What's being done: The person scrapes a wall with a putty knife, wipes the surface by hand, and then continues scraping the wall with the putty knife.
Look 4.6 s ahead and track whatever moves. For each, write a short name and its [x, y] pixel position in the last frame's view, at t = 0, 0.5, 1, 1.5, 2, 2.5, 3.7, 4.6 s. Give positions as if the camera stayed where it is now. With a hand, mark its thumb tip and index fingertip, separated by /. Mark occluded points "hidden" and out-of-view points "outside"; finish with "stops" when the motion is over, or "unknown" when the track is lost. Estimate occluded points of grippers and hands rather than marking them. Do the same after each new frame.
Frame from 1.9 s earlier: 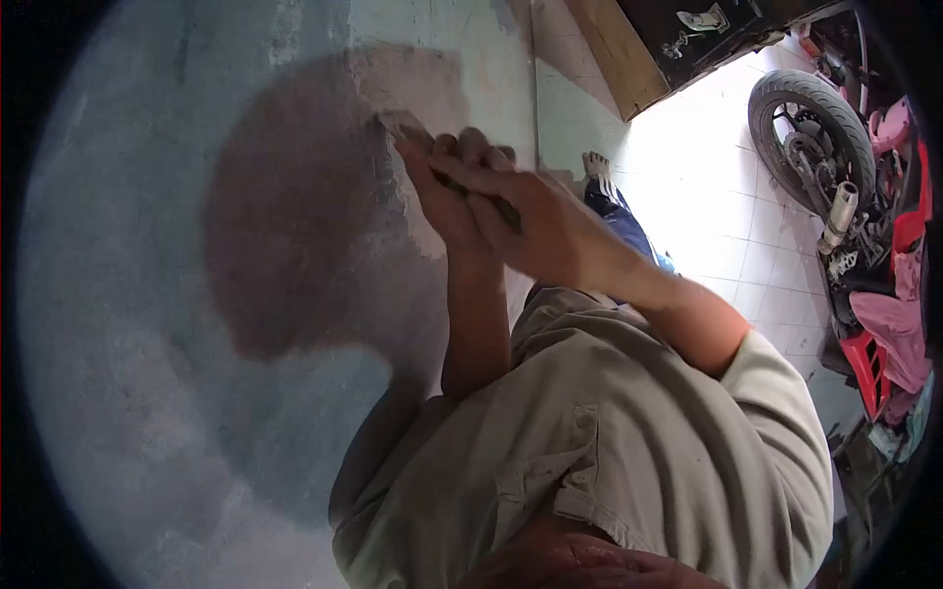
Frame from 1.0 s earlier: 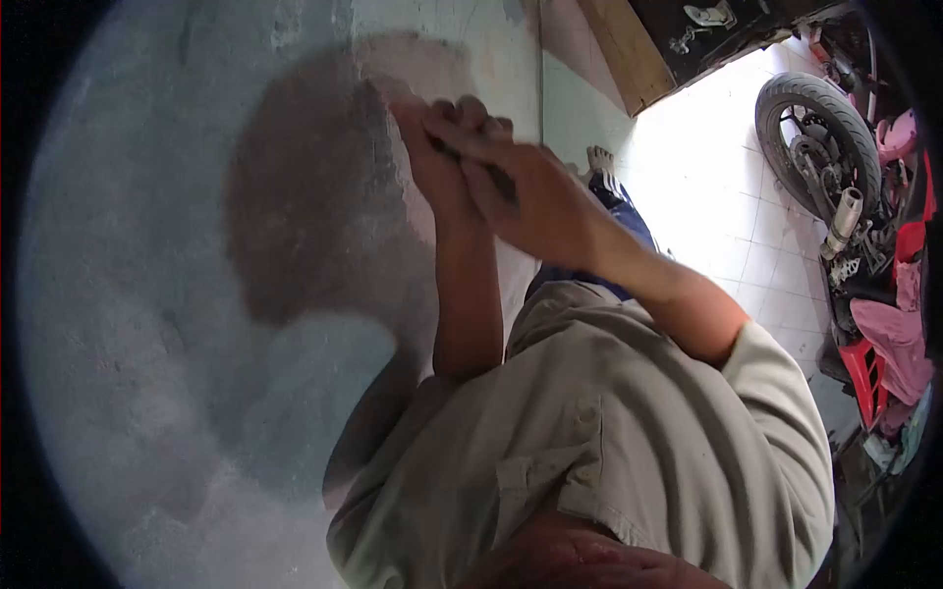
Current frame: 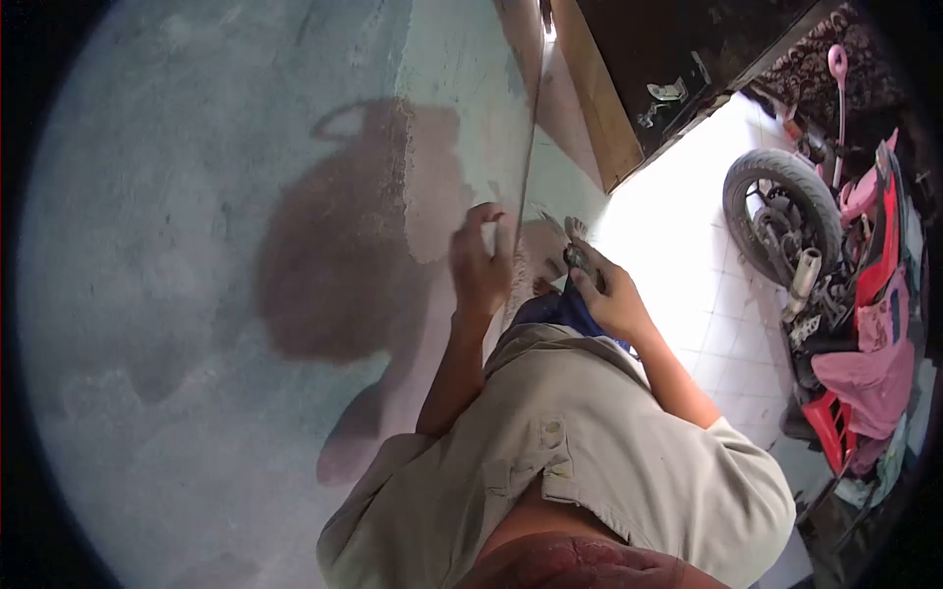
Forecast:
putty knife with dark handle: [570, 252] [579, 193] [652, 197] [640, 239] [580, 252] [472, 306] [463, 307] [464, 299]
left hand: [508, 221]/[501, 217] [442, 217]/[418, 181] [603, 301]/[594, 317] [627, 325]/[622, 327] [596, 355]/[591, 357] [492, 398]/[488, 402] [447, 280]/[475, 291] [452, 274]/[475, 291]
right hand: [581, 274]/[584, 242] [606, 216]/[583, 177] [675, 199]/[641, 179] [662, 235]/[630, 223] [595, 256]/[572, 244] [482, 321]/[472, 301] [471, 323]/[459, 302] [473, 312]/[462, 288]

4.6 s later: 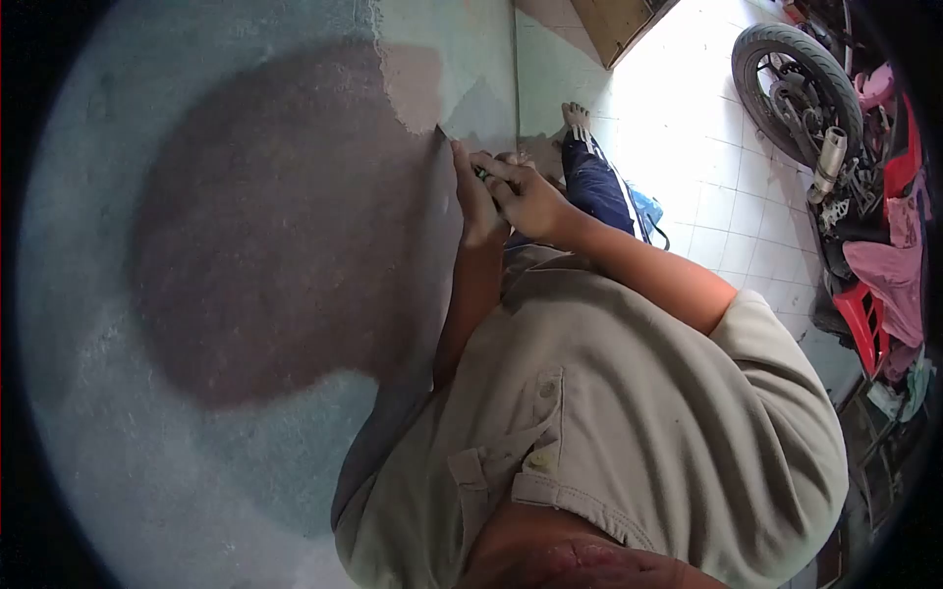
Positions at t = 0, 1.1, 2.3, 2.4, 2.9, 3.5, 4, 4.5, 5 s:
putty knife with dark handle: [479, 171] [479, 159] [480, 159] [480, 161] [480, 160] [479, 159] [483, 154] [482, 145] [620, 137]
left hand: [458, 144]/[490, 159] [455, 146]/[483, 148] [455, 140]/[485, 144] [457, 133]/[488, 139] [456, 138]/[491, 139] [455, 139]/[490, 137] [466, 124]/[500, 124] [461, 134]/[491, 134] [502, 147]/[493, 139]
right hand: [493, 183]/[473, 158] [483, 172]/[467, 158] [490, 169]/[473, 147] [490, 170]/[472, 149] [490, 172]/[472, 149] [486, 164]/[471, 142] [496, 149]/[481, 129] [488, 152]/[473, 131] [619, 155]/[617, 139]

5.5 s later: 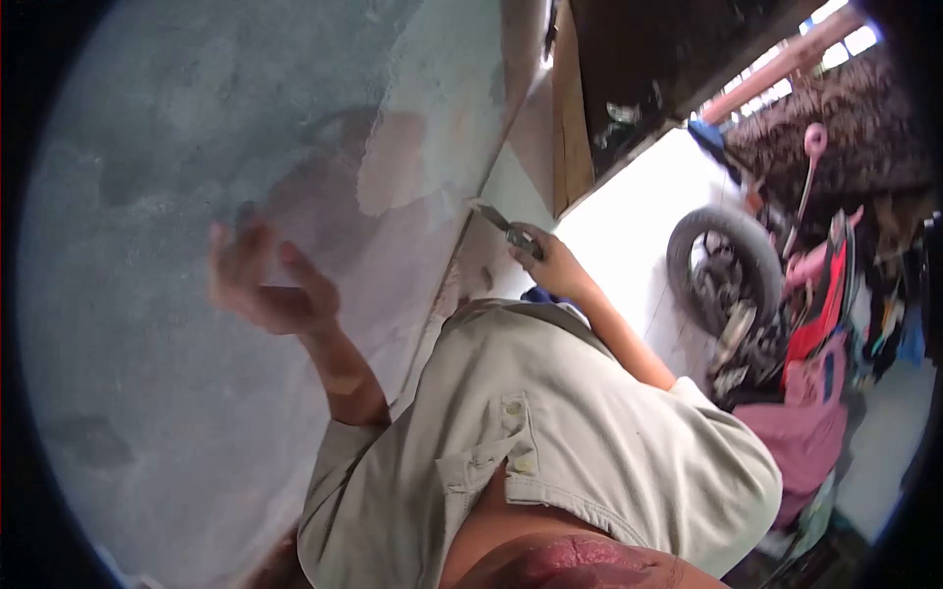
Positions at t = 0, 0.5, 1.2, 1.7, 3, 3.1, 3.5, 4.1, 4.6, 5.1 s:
putty knife with dark handle: [510, 231] [585, 186] [552, 175] [593, 207] [554, 229] [563, 224] [493, 250] [390, 264] stops
left hand: [282, 240]/[259, 230] [285, 180]/[228, 187] [153, 120]/[68, 129] [551, 337]/[550, 346] [552, 349]/[544, 367] [552, 351]/[543, 369] [460, 307]/[471, 321] [379, 237]/[409, 242] [395, 225]/[399, 238] [410, 221]/[412, 225]
right hand: [515, 251]/[516, 228] [604, 200]/[588, 179] [574, 190]/[549, 163] [615, 217]/[591, 196] [586, 240]/[561, 224] [584, 228]/[561, 218] [513, 242]/[490, 255] [401, 269]/[388, 265] [378, 301]/[392, 265] [380, 295]/[393, 251]

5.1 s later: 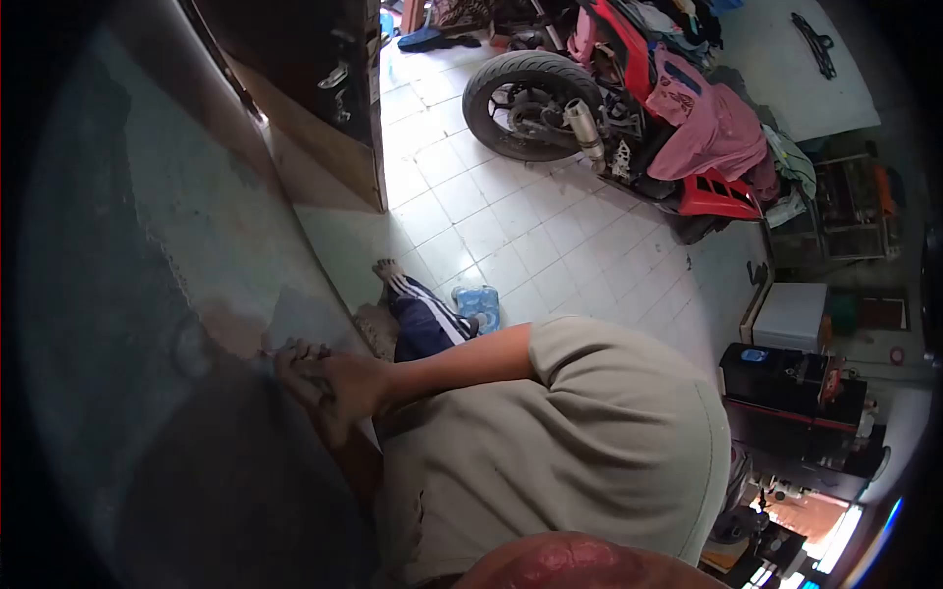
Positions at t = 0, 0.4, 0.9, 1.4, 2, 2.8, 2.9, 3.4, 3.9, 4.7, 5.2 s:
putty knife with dark handle: [309, 378] [308, 374] [301, 371] [311, 356] [308, 371] [308, 373] [307, 364] [308, 371] [303, 365] [307, 357] [311, 346]
left hand: [282, 328]/[286, 330] [291, 314]/[294, 315] [312, 338]/[314, 337] [269, 319]/[271, 324] [291, 344]/[292, 348] [289, 346]/[294, 355] [289, 338]/[293, 348] [290, 343]/[294, 353] [289, 342]/[292, 344] [337, 239]/[337, 245] [481, 110]/[478, 118]
right hand: [328, 403]/[296, 363] [327, 401]/[307, 370] [325, 397]/[304, 369] [330, 388]/[301, 348] [338, 393]/[302, 362] [334, 395]/[296, 356] [328, 387]/[294, 349] [331, 393]/[294, 356] [330, 391]/[299, 356] [322, 383]/[305, 353] [324, 375]/[294, 343]

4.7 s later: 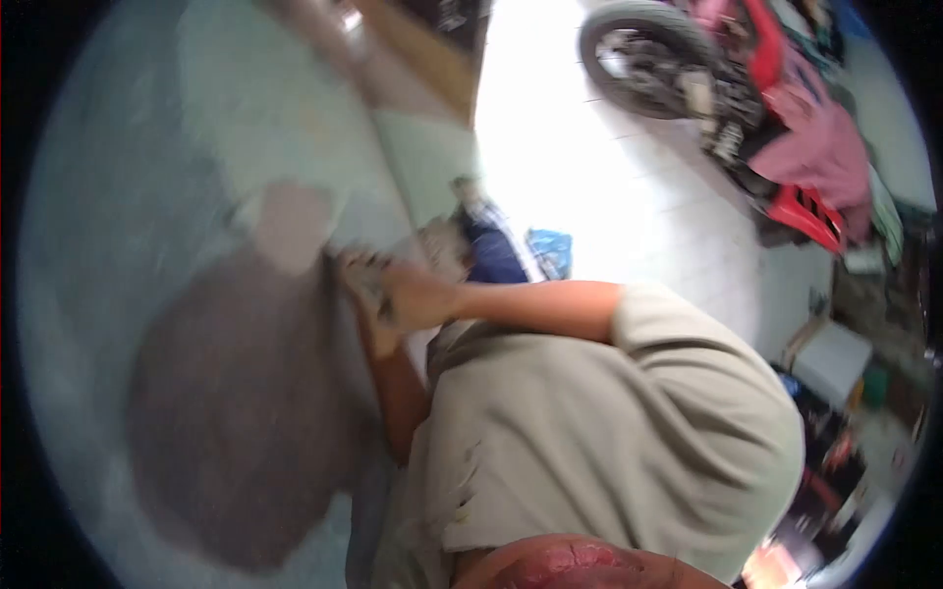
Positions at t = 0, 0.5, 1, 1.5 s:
putty knife with dark handle: [368, 284] [378, 282] [386, 282] [362, 265]
left hand: [425, 158]/[424, 164] [627, 55]/[621, 63] [671, 46]/[664, 55] [528, 71]/[527, 82]
right hand: [380, 315]/[367, 279] [383, 306]/[356, 266] [376, 326]/[351, 278] [368, 301]/[333, 234]

